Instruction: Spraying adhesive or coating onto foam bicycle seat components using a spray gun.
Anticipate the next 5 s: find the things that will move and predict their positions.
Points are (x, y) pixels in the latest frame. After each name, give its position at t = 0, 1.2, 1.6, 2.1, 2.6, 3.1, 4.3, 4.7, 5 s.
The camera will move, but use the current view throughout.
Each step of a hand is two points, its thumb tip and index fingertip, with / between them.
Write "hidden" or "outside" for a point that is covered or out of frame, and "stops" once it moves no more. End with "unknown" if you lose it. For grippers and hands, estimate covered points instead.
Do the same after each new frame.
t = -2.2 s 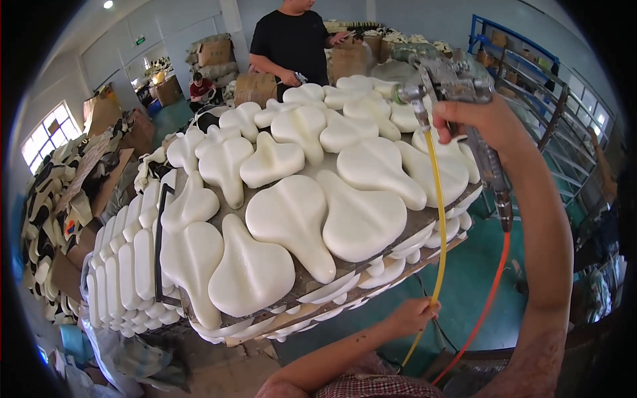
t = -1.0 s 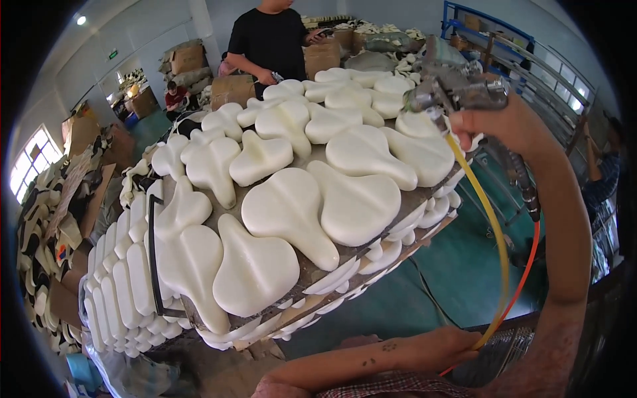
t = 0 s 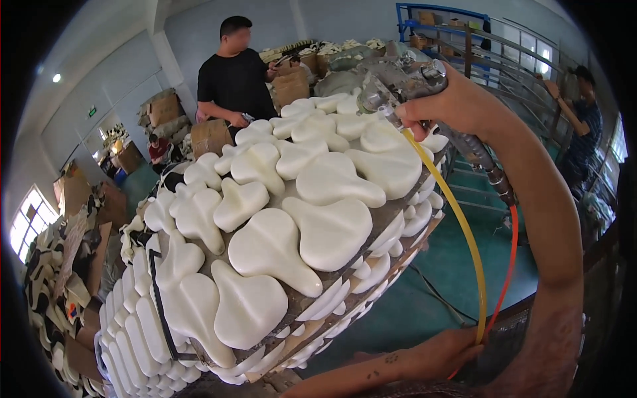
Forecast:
metal spray gun: (410, 86) (526, 186) (533, 265) (541, 280) (568, 321) (549, 189) (529, 121) (519, 126) (457, 86)
yellow hose: (471, 237) (533, 316) (528, 339) (535, 359) (548, 378) (539, 307) (552, 218) (555, 216) (495, 193)
left hand: (479, 353)/(482, 347) outside outside outside outside outside (541, 308)/(534, 307) (534, 302)/(529, 302) (516, 280)/(516, 277)
right hand: (402, 115)/(408, 111) (519, 227)/(519, 178) (512, 319)/(511, 282) (523, 327)/(537, 264) (544, 365)/(561, 308) (536, 225)/(534, 184) (529, 147)/(522, 126) (523, 150)/(508, 123) (455, 105)/(454, 101)

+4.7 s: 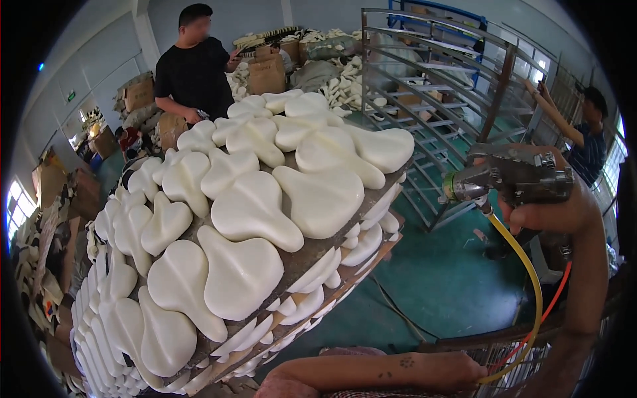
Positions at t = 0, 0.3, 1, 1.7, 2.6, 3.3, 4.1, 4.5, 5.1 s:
metal spray gun: (518, 177) (419, 94) (315, 74) (352, 65) (365, 61) (387, 48) (393, 48) (406, 63) (413, 55)
yellow hose: (536, 287) (462, 244) (419, 217) (429, 215) (441, 211) (438, 182) (447, 169) (462, 178) (451, 186)
left hand: (476, 389)/(473, 384) (461, 363)/(463, 356) (425, 331)/(425, 326) (433, 340)/(431, 338) (441, 320)/(439, 317) (465, 269)/(462, 272) (472, 237)/(470, 236) (482, 250)/(479, 250) (487, 254)/(484, 259)
right hand: (514, 222)/(499, 166) (410, 127)/(411, 119) (307, 97)/(316, 95) (345, 92)/(357, 86) (359, 86)/(366, 87) (384, 72)/(388, 74) (389, 65)/(392, 66) (404, 84)/(410, 85) (408, 78)/(412, 82)

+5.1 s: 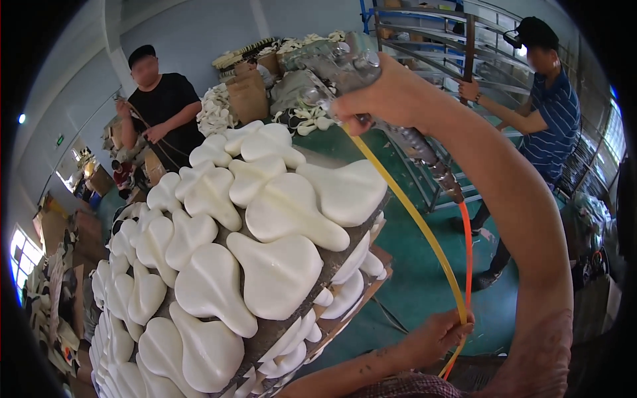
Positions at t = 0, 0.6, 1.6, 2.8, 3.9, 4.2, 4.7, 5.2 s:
metal spray gun: (343, 72) (453, 146) (478, 156) (431, 225) (439, 205) (465, 256) (468, 277) (486, 297)
yellow hose: (430, 237) (514, 262) (505, 277) (395, 336) (405, 362) (438, 388) (439, 397) (446, 379)
left hand: (471, 327)/(470, 326) (492, 374)/(488, 365) (485, 389)/(487, 379) (405, 388)/(411, 379) (301, 383)/(302, 382) (301, 381)/(301, 381) (298, 384)/(300, 386) (324, 372)/(326, 372)
right hand: (341, 111)/(350, 113) (451, 179)/(448, 134) (469, 199)/(470, 169) (413, 266)/(416, 233) (416, 268)/(434, 208) (444, 317)/(459, 232) (450, 330)/(449, 265) (469, 331)/(459, 280)

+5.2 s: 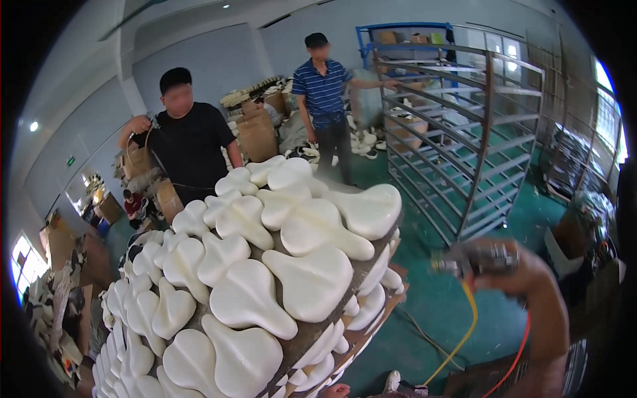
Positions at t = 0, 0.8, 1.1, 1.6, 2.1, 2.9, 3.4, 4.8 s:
metal spray gun: (482, 261) (418, 326) (414, 333) (420, 331) (432, 295) (433, 317) (426, 316) (487, 274)
yellow hose: (468, 333) hidden hidden hidden (439, 327) (413, 337) (427, 341) (441, 313)
left hand: (345, 389)/(346, 389) (383, 323)/(385, 321) (278, 220)/(284, 209) (280, 222)/(291, 214) (382, 269)/(377, 267) (280, 222)/(289, 213) (280, 223)/(290, 216) (457, 328)/(459, 326)
right hand: (476, 289)/(459, 253) (426, 335)/(412, 328) (417, 341)/(405, 335) (423, 339)/(413, 333) (428, 307)/(422, 293) (428, 327)/(426, 318) (422, 325)/(419, 314) (489, 270)/(477, 269)

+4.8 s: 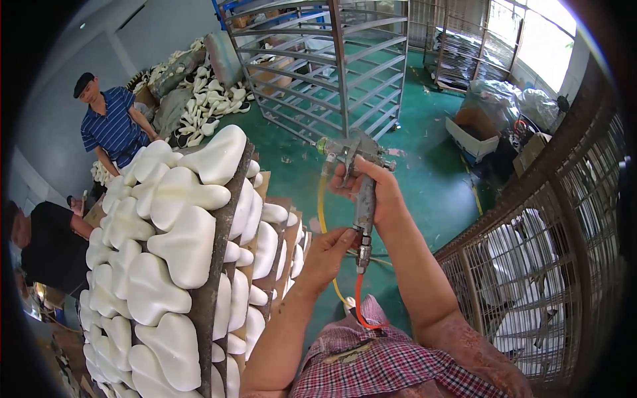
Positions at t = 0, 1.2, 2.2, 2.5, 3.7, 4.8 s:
metal spray gun: (360, 164) (324, 174) hidden hidden (336, 154) (334, 174)
yellow hose: (322, 224) (394, 203) (406, 193) (409, 190) (381, 212) (349, 211)
board of white foam bicycle seats: (149, 264) (149, 264) (149, 264) (149, 264) (149, 264) (143, 224)
left hand: (353, 235)/(358, 231) (329, 155)/(330, 156) (352, 156)/(351, 154) (348, 151)/(351, 153) (356, 171)/(360, 178) (207, 306)/(217, 297)
right hand: (360, 158)/(346, 162) (373, 163)/(374, 139) (373, 151)/(377, 130) (378, 164)/(383, 140) (333, 171)/(336, 168) (334, 189)/(336, 189)

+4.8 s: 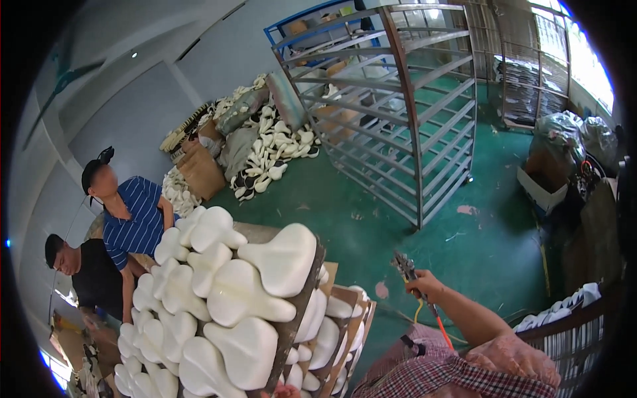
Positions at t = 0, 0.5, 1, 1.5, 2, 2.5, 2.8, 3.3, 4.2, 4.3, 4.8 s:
metal spray gun: (407, 270) (447, 242) (479, 237) (493, 227) (431, 200) (388, 307) (353, 336) (323, 338) (332, 331) (327, 335) (333, 342)
yellow hose: (418, 310) (448, 281) (470, 274) (485, 262) (475, 259) (459, 350) (443, 352) (420, 347) (415, 329) (416, 330) hidden
board of white foam bicycle seats: (204, 303) (238, 192) (316, 38) (309, 40) (375, 40) (375, 40) (375, 40) (375, 40) hidden hidden hidden
left hand: (263, 388)/(274, 384) (241, 346)/(253, 346) (280, 60)/(291, 62) (326, 23)/(335, 29) (311, 130)/(318, 114) (150, 179)/(145, 170) (55, 288)/(51, 285) unknown
right hand: (405, 286)/(408, 285) (443, 253)/(445, 255) (475, 246)/(475, 248) (488, 239)/(489, 240) (422, 232)/(424, 210) (386, 352)/(382, 306) (367, 385)/(361, 323) (359, 384)/(332, 331) (369, 368)/(335, 323) (367, 370)/(333, 322) (362, 373)/(334, 339)

